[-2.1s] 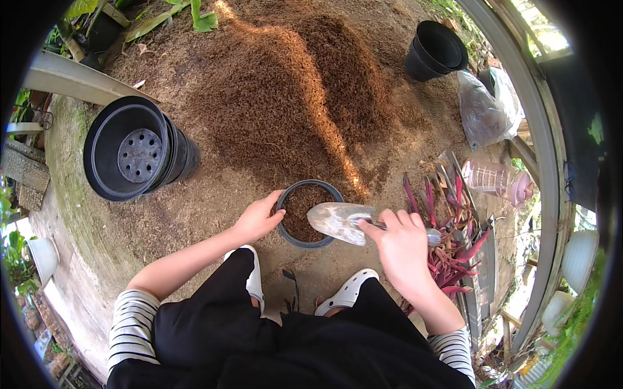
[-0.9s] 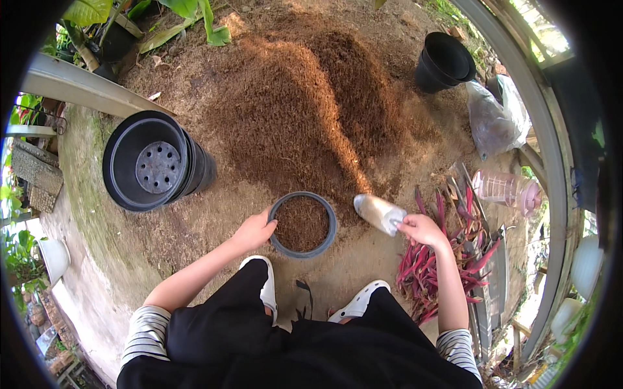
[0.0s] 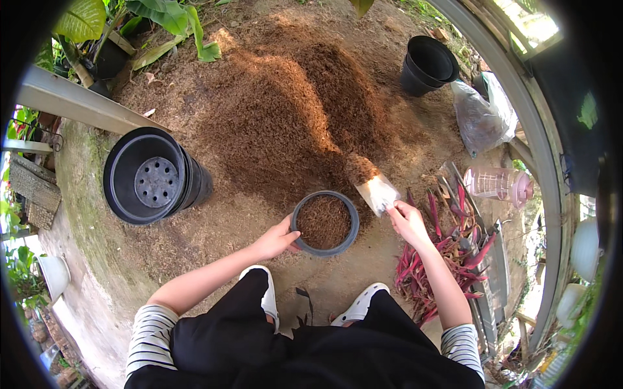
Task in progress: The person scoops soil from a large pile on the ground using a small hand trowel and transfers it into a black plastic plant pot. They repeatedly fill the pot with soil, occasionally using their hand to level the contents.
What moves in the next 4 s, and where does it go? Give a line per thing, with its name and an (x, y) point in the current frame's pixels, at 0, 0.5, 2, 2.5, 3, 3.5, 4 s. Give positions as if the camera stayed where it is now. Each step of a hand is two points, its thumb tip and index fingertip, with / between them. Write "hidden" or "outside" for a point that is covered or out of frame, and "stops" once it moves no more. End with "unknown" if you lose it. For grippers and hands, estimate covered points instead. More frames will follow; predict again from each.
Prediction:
metal hand trowel: (380, 195) (354, 236) (378, 216) (379, 214) (384, 188) (414, 236) (416, 202)
small black plastic pot with soil: (325, 224) (329, 218) (329, 218) (329, 218) (329, 218) (329, 214) (341, 221)
left hand: (298, 229)/(299, 211) (302, 230)/(300, 213) (300, 207)/(314, 194) (273, 179)/(275, 152) (317, 185)/(322, 166) (338, 193)/(342, 189) (347, 190)/(355, 186)
right hand: (388, 208)/(391, 218) (366, 247)/(372, 248) (389, 232)/(397, 225) (384, 236)/(389, 229) (378, 206)/(376, 199) (418, 259)/(419, 247) (411, 225)/(423, 218)

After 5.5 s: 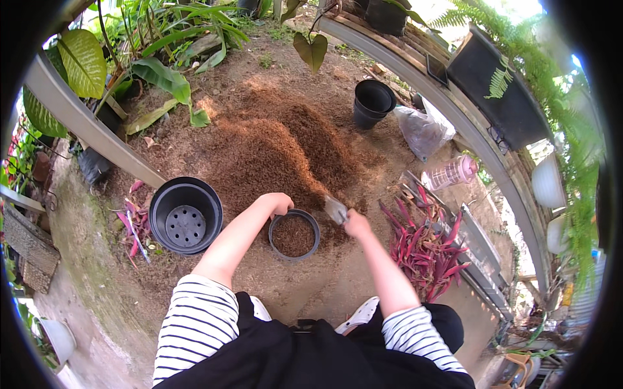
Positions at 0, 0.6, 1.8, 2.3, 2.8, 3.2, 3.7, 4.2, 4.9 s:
metal hand trowel: (338, 212) (327, 218) (327, 233) (314, 239) (323, 226) (330, 226) (350, 215) (333, 221) (317, 242)
left hand: (279, 215)/(288, 215) (278, 223)/(283, 218) (279, 259)/(277, 220) (273, 265)/(278, 218) (281, 259)/(279, 218) (284, 260)/(283, 220) (279, 270)/(285, 222) (282, 270)/(279, 221) (286, 258)/(277, 218)
right hand: (342, 222)/(346, 216) (334, 219)/(339, 219) (339, 236)/(343, 233) (325, 242)/(332, 240) (336, 231)/(337, 223) (345, 232)/(346, 223) (350, 223)/(354, 223) (337, 227)/(336, 234) (328, 245)/(333, 246)

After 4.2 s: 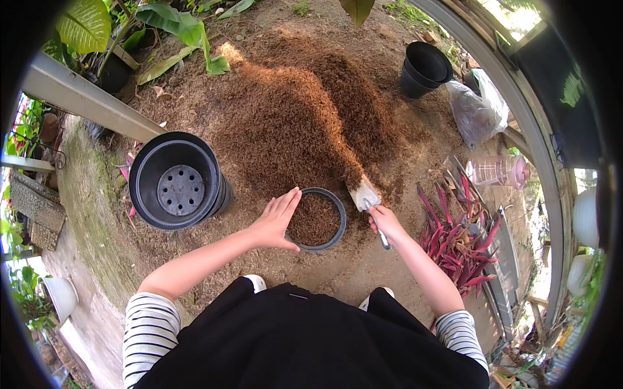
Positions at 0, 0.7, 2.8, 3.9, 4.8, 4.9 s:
metal hand trowel: (366, 199) (344, 224) (358, 204) (354, 182) (340, 214) (342, 209)
left hand: (296, 251)/(301, 192) (303, 239)/(299, 187) (286, 215)/(295, 195) (289, 229)/(288, 212) (287, 211)/(292, 199) (286, 211)/(291, 199)
right hand: (369, 208)/(367, 214) (357, 231)/(361, 231) (380, 213)/(377, 204) (363, 192)/(367, 192) (351, 223)/(359, 222) (354, 219)/(361, 216)

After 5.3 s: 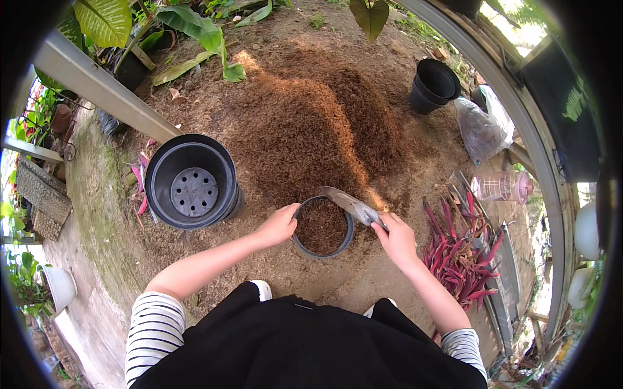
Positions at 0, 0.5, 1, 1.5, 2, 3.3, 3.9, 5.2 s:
metal hand trowel: (362, 212) (374, 208) (382, 209) (358, 198) (377, 204) (356, 252) (371, 223) (345, 238)
small black plastic pot with soil: (322, 227) (312, 224) (309, 228) (319, 229) (319, 229) (321, 239) (321, 239) (320, 226)
left hand: (295, 221)/(302, 207) (283, 226)/(288, 214) (280, 231)/(285, 219) (294, 241)/(292, 224) (291, 219)/(296, 218) (297, 246)/(295, 235) (296, 229)/(300, 220) (296, 222)/(297, 217)
right hand: (375, 225)/(379, 217) (384, 223)/(389, 217) (390, 223)/(394, 220) (362, 206)/(361, 211) (385, 214)/(388, 214) (367, 253)/(371, 269) (378, 227)/(383, 236) (358, 246)/(361, 246)

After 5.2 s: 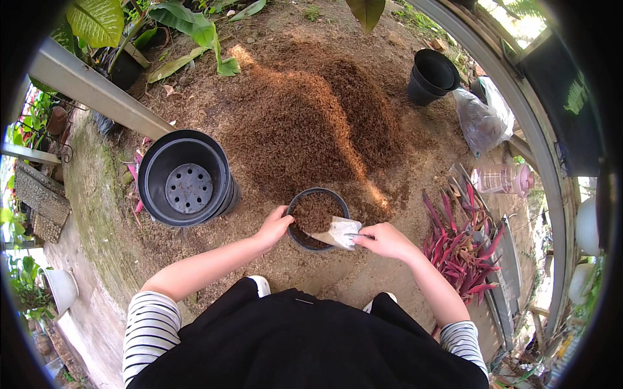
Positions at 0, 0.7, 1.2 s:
metal hand trowel: (343, 232) (352, 231) (374, 203)
right hand: (356, 240)/(359, 240) (364, 231)/(359, 248) (384, 210)/(372, 222)

